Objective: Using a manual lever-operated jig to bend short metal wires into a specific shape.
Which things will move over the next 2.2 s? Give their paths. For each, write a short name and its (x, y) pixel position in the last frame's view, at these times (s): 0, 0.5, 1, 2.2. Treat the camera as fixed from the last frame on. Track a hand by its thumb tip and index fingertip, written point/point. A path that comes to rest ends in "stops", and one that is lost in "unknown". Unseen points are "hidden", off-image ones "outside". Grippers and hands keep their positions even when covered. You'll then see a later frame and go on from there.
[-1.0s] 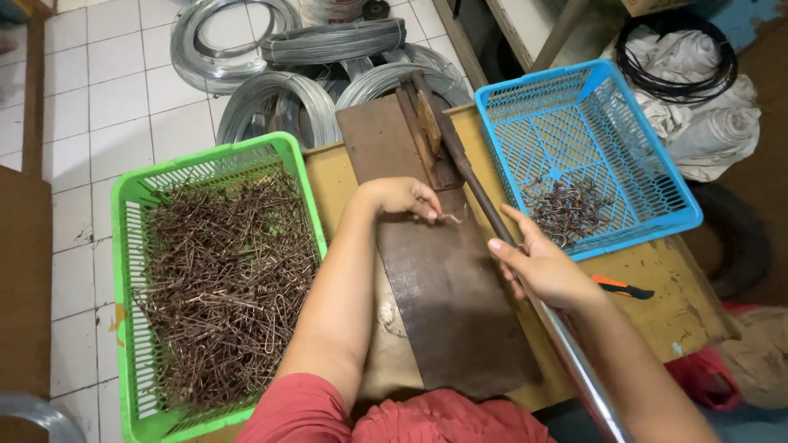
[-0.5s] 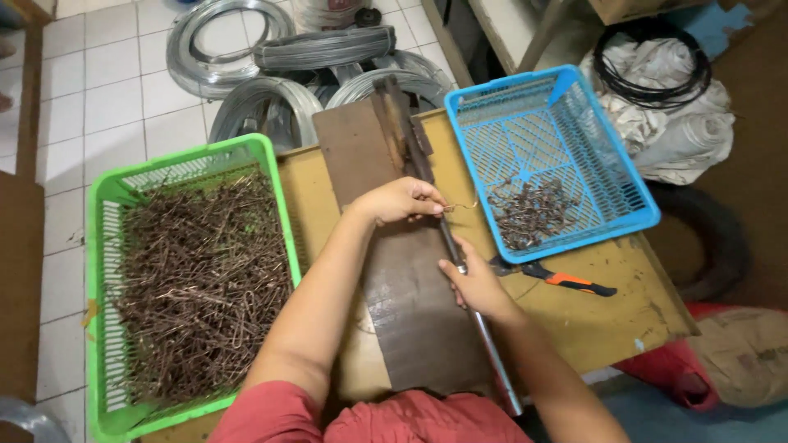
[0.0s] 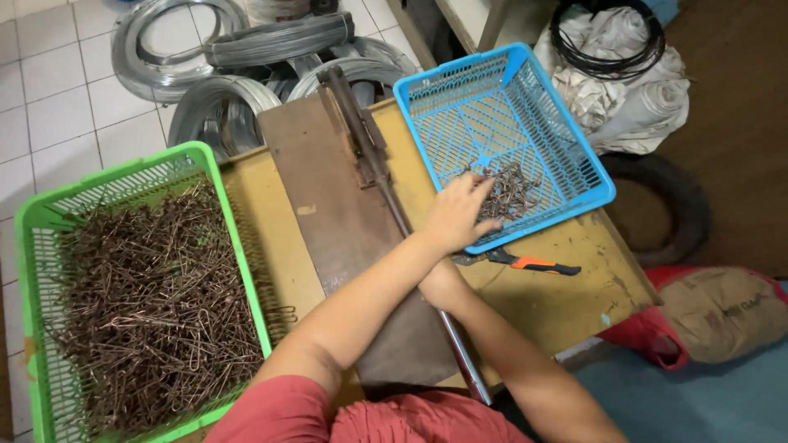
left hand: (497, 228)/(493, 182) (396, 206)/(397, 186) (232, 247)/(211, 241) (198, 230)/(195, 223)
right hand: (414, 265)/(413, 250) (400, 259)/(408, 221) (400, 260)/(405, 221) (397, 261)/(404, 226)

